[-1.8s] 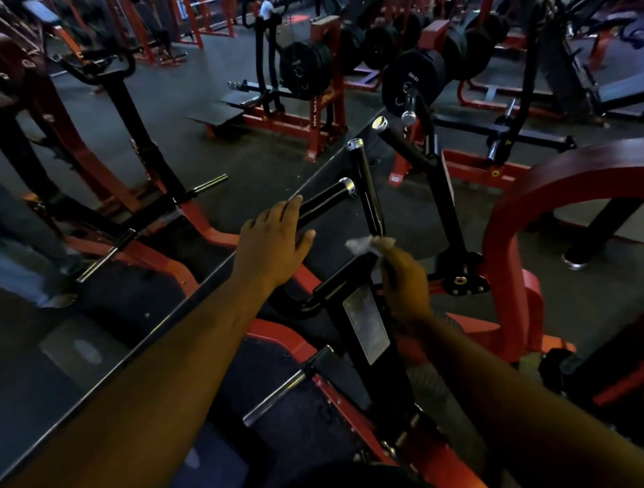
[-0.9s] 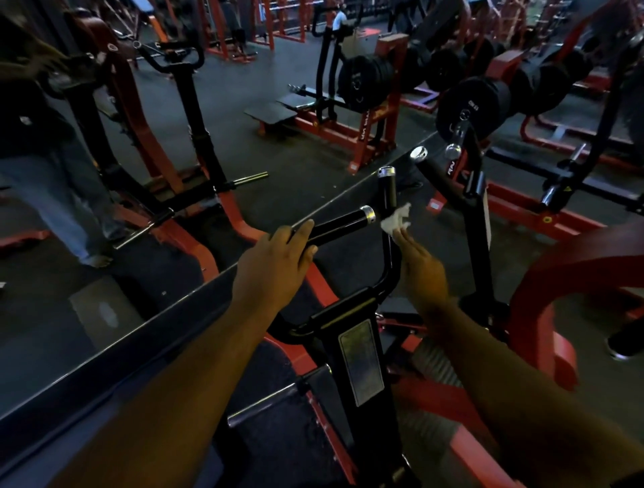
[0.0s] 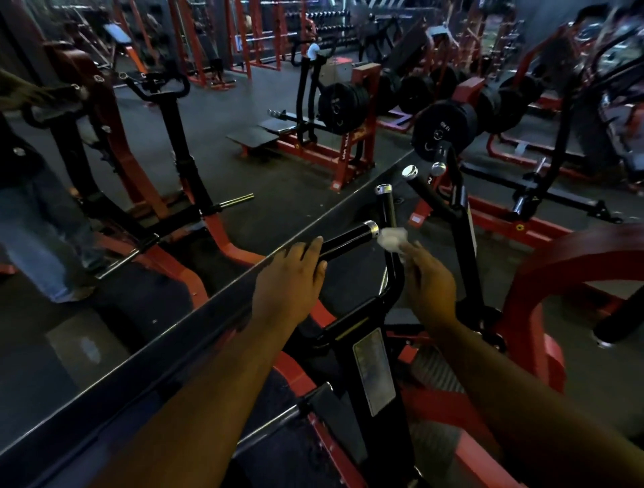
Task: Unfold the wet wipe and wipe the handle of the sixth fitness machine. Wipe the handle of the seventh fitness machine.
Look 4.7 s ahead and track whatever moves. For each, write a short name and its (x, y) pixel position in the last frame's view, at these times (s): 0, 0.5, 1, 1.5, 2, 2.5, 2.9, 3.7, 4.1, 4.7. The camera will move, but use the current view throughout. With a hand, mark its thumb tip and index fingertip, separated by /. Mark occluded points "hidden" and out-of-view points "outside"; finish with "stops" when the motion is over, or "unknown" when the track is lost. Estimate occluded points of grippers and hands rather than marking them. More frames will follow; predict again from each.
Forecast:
white wet wipe: (392, 239) (312, 248) (305, 337) (308, 340) (320, 355) outside outside hidden hidden outside
left hand: (320, 262)/(313, 238) (257, 321)/(240, 272) (273, 344)/(279, 300) (277, 347)/(281, 301) (293, 363)/(298, 317) outside outside unknown
right hand: (408, 264)/(401, 245) (310, 277)/(298, 257) (306, 366)/(298, 341) (310, 362)/(304, 344) (324, 384)/(320, 367) outside outside unknown

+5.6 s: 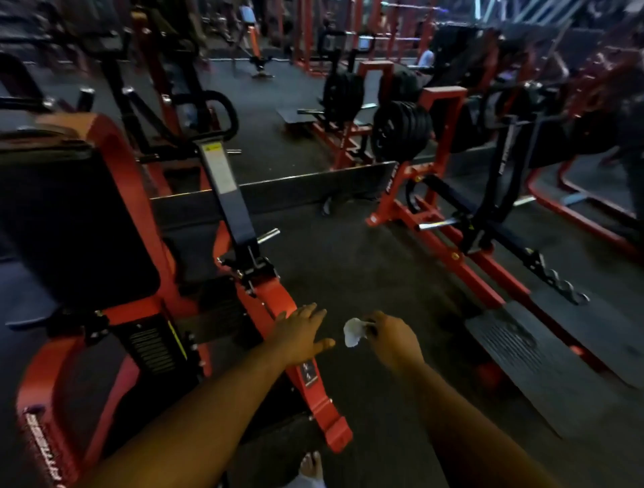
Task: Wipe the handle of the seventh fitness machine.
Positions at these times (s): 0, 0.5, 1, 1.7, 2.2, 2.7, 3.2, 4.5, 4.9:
white wet wipe: (354, 331) (337, 237) (327, 187) (266, 146) (227, 106) (183, 88) (200, 90) (194, 95) (181, 94)
left hand: (331, 340)/(323, 306) (317, 247)/(303, 229) (313, 203)/(294, 194) (262, 158)/(241, 150) (230, 125)/(206, 125) (219, 128)/(199, 132) stops
right hand: (367, 328)/(364, 323) (342, 235)/(341, 236) (335, 186)/(335, 185) (272, 143)/(266, 141) (236, 104)/(227, 102) (191, 89)/(177, 83) (204, 84)/(194, 86) (202, 92)/(189, 91) (191, 93)/(178, 93)

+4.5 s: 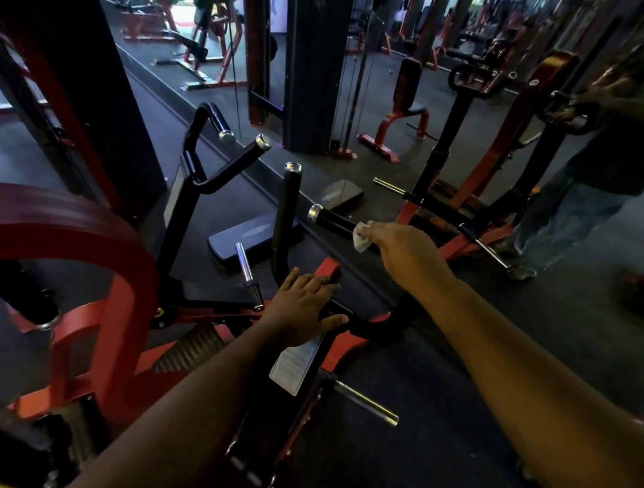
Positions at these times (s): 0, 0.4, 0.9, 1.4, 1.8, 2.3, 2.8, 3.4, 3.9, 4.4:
white wet wipe: (361, 237) (336, 224) (319, 217) (341, 227) (348, 239) (350, 235) (405, 258) (411, 265) (405, 299) (404, 301)
right hand: (379, 242)/(361, 226) (353, 232)/(335, 218) (337, 222)/(316, 204) (362, 239)/(344, 215) (357, 240)/(344, 231) (371, 238)/(350, 223) (424, 272)/(412, 248) (432, 279)/(415, 253) (422, 328)/(409, 292) (423, 319)/(403, 296)

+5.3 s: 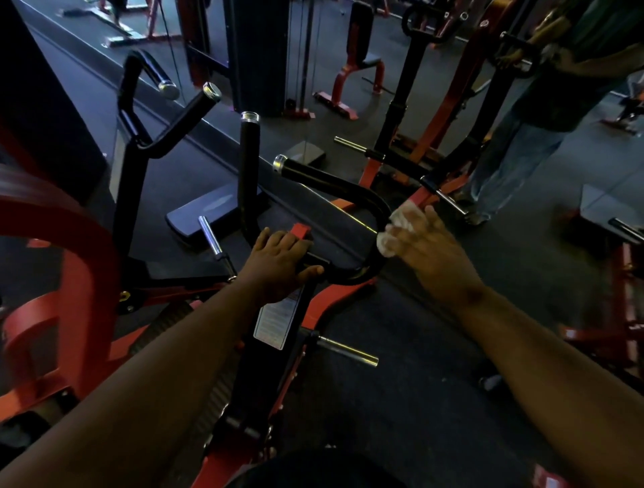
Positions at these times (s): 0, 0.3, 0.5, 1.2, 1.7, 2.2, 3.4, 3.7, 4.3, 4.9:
white wet wipe: (393, 231) (365, 263) (350, 306) (299, 237) (238, 124) (227, 141) (254, 243) (240, 149) (225, 165) (230, 208)
left hand: (319, 268)/(309, 242) (319, 266)/(306, 242) (320, 266)/(307, 242) (267, 273)/(269, 236) (270, 268)/(265, 231) (275, 269)/(267, 234) (235, 244)/(223, 202) (278, 255)/(268, 217) (284, 261)/(279, 231) (275, 292)/(266, 251)
right hand: (408, 243)/(386, 233) (382, 273)/(373, 257) (365, 319)/(350, 298) (322, 246)/(309, 232) (249, 135)/(237, 117) (251, 155)/(228, 141) (267, 248)/(246, 248) (263, 160)/(246, 142) (242, 174)/(223, 164) (241, 225)/(229, 221)

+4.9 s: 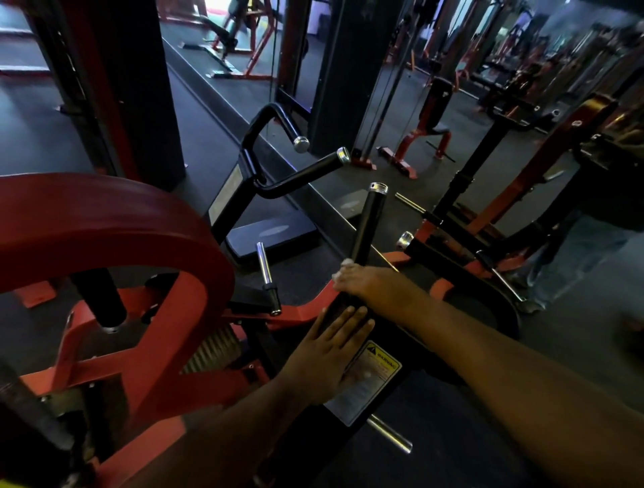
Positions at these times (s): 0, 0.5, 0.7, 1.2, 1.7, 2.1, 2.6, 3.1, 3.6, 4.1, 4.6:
white wet wipe: (343, 271) (348, 286) (349, 261) (348, 291) (356, 235) (370, 197) (350, 296) (350, 279) (374, 200) (347, 291) (414, 250)
left hand: (365, 367)/(364, 320) (373, 378)/(370, 325) (383, 382)/(384, 329) (385, 383)/(388, 328) (381, 378)/(387, 328) (380, 375)/(387, 327) (373, 388)/(380, 338) (374, 385)/(378, 333) (373, 379)/(374, 326) (373, 381)/(375, 327) (399, 381)/(394, 326)
right hand: (352, 291)/(336, 282) (364, 303)/(344, 292) (367, 271)/(347, 265) (356, 310)/(346, 308) (376, 257)/(359, 239) (383, 207)/(371, 195) (368, 313)/(353, 303) (362, 297)/(343, 282) (375, 214)/(365, 204) (375, 305)/(355, 298) (442, 267)/(421, 243)

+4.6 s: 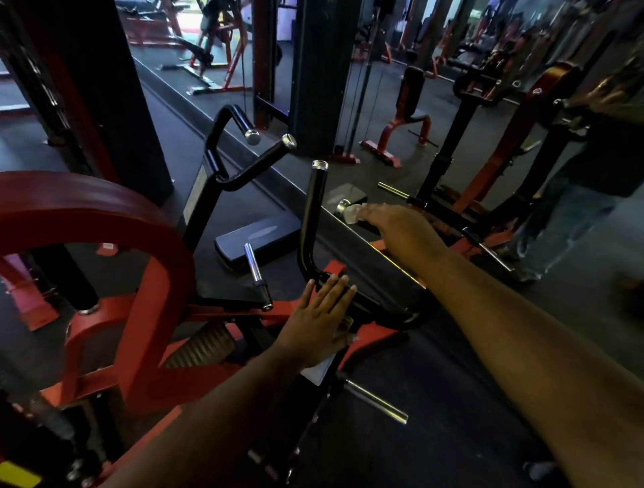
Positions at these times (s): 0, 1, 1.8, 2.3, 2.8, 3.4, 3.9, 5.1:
white wet wipe: (352, 213) hidden (290, 355) (117, 327) (76, 264) (92, 283) hidden hidden
left hand: (355, 335)/(348, 287) (356, 334)/(351, 287) (247, 377)/(228, 322) (4, 346)/outside outside outside stops
right hand: (378, 225)/(358, 207) (403, 324)/(385, 304) (304, 353)/(289, 345) (113, 316)/(112, 311) (82, 266)/(68, 252) (85, 281)/(71, 267) (81, 271)/(65, 257) (18, 278)/(40, 256)

